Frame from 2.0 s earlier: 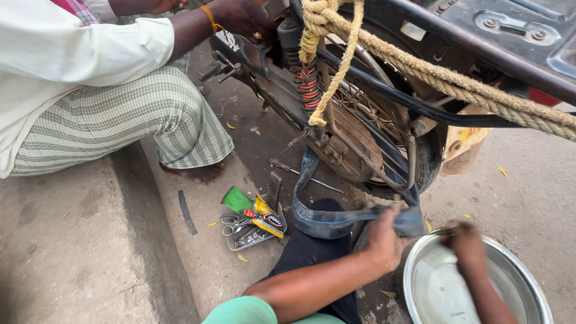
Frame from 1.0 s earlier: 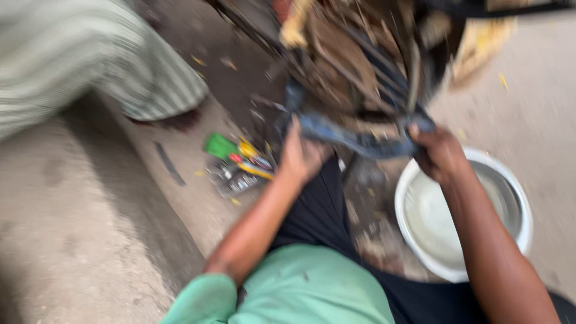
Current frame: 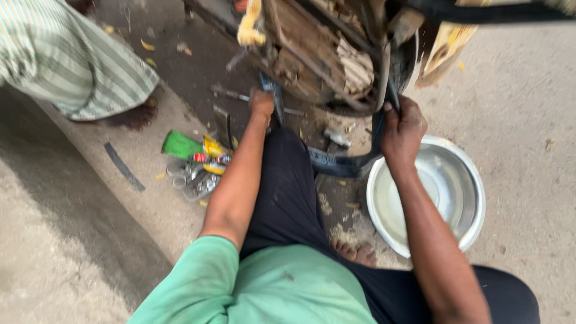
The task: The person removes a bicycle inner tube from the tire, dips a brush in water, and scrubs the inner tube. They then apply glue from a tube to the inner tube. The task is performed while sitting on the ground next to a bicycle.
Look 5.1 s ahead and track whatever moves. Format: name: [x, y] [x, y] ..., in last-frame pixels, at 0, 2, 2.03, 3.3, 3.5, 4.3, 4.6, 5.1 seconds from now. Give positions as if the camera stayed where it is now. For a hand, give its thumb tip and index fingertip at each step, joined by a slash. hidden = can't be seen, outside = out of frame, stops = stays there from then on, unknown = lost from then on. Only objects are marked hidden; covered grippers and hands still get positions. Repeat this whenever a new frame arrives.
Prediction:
black rubber inner tube: [356, 166] [364, 178] [365, 176] [386, 148] [387, 147] [391, 154] [392, 150] [390, 146]
left hand: [269, 96]/[267, 101] [376, 180]/[367, 167] [376, 179]/[367, 167] [387, 144]/[396, 156] [392, 146]/[394, 156] [398, 149]/[398, 154] [402, 149]/[400, 152] [402, 153]/[404, 147]

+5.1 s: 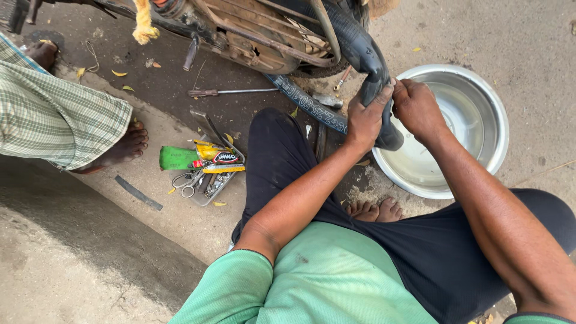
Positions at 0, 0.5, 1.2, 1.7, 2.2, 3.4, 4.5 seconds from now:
black rubber inner tube: [376, 86] [387, 95] [359, 83] [358, 149] [371, 154] [330, 122] [355, 95]
yellow air hose: hidden hidden hidden hidden hidden [445, 135] [451, 152]
left hand: [390, 89]/[392, 81] [366, 107]/[356, 88] [259, 72]/[257, 65] [277, 73]/[274, 71] [278, 82]/[280, 86] [246, 71]/[246, 71] [312, 112]/[313, 99]
right hand: [397, 84]/[392, 97] [434, 50]/[450, 52] [352, 105]/[368, 58] [323, 75]/[331, 30] [327, 67]/[328, 29] [336, 81]/[358, 51] [363, 110]/[377, 85]

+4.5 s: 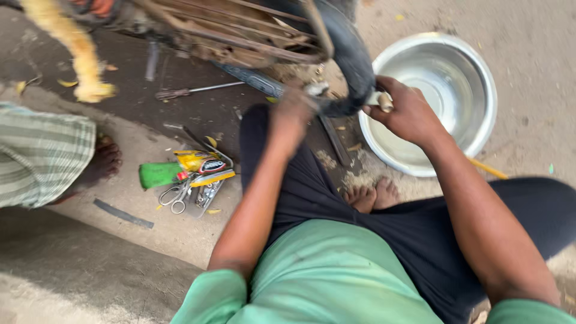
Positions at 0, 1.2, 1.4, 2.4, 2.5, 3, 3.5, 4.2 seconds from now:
black rubber inner tube: [356, 90] [363, 124] [358, 126] [366, 111] [369, 112] [370, 114] [365, 112] [364, 109]
yellow air hose: [488, 168] hidden hidden [434, 189] [429, 184] [426, 179] [424, 170] [423, 168]
left hand: [307, 107]/[307, 95] [373, 164]/[340, 137] [364, 159]/[346, 141] [375, 134]/[357, 112] [379, 132]/[358, 105] [381, 138]/[357, 110] [375, 140]/[356, 109] [375, 141]/[355, 111]
right hand: [366, 107]/[377, 77] [348, 127]/[346, 116] [342, 128]/[342, 127] [358, 122]/[351, 116] [362, 120]/[358, 111] [359, 121]/[357, 113] [351, 122]/[346, 115] [350, 127]/[346, 113]

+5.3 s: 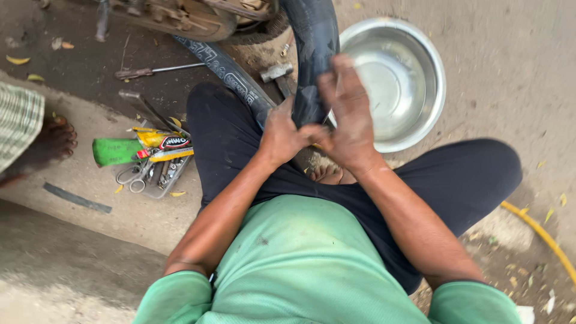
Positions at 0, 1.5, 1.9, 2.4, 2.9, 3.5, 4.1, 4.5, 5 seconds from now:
black rubber inner tube: [311, 95] [281, 102] [299, 134] [283, 102] [320, 109] [292, 109] [317, 103] [306, 104] [323, 99]
yellow air hose: [536, 227] [320, 155] stops
green-backed sandpaper: [116, 151] [116, 151] [116, 151] [116, 151] [116, 151] [118, 143] [63, 149] [145, 141] [128, 110]
left hand: [321, 131]/[310, 100] [275, 148]/[287, 114] [300, 174]/[305, 140] [295, 148]/[289, 97] [137, 132]/[134, 132] [104, 153]/[102, 156] [24, 150]/[19, 149] [128, 104]/[125, 104] [65, 92]/[62, 81]
right hand: [300, 133]/[324, 81] [318, 80]/[299, 71] [292, 119]/[301, 95] [290, 63]/[284, 60] [340, 60]/[323, 57] [313, 81]/[305, 50] [329, 83]/[331, 51] [336, 84]/[313, 54] [376, 71]/[345, 50]

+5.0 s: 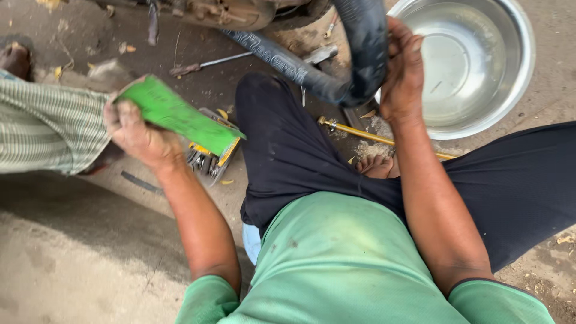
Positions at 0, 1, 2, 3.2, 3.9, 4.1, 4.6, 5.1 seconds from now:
black rubber inner tube: [362, 81] [383, 48] [316, 91] [331, 74] [336, 76] [333, 33] [331, 68] [335, 78]
green-backed sandpaper: [178, 115] [315, 72] [434, 46] [404, 66] [376, 55] [342, 153] [360, 73] [384, 77]
flat dark sanding bar: [216, 118] [323, 84] hidden [416, 38] [385, 26] [346, 94] [360, 38] [393, 46]
left hand: [134, 105]/[132, 96] [285, 78]/[294, 60] [330, 128]/[321, 79] [338, 120]/[324, 67] [337, 119]/[316, 60] [335, 114]/[320, 55] [339, 118]/[326, 65] [341, 118]/[328, 64]
right hand: [421, 41]/[385, 23] [328, 121]/[357, 78] [407, 33]/[350, 13] outside outside [355, 53]/[375, 14] [371, 24]/outside outside

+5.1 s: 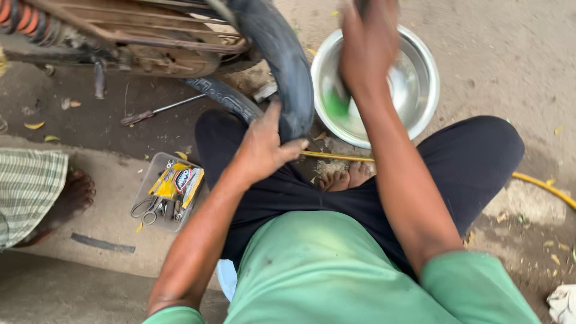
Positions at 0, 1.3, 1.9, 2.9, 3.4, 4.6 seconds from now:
black rubber inner tube: [295, 103] [305, 102] [305, 116] [312, 102] [315, 113] [304, 119]
green-backed sandpaper: [337, 99] [348, 207] [362, 136] [336, 102] hidden [331, 107]
flat dark sanding bar: [344, 72] [338, 155] [359, 111] [336, 78] hidden [335, 84]
left hand: [306, 139]/[288, 92] [310, 140]/[292, 94] [313, 149]/[298, 105] [325, 146]/[314, 107] [324, 144]/[316, 104] [312, 154]/[305, 119]
right hand: [339, 25]/[352, 13] [339, 71]/[351, 37] [357, 97]/[358, 76] [350, 41]/[356, 53] unknown

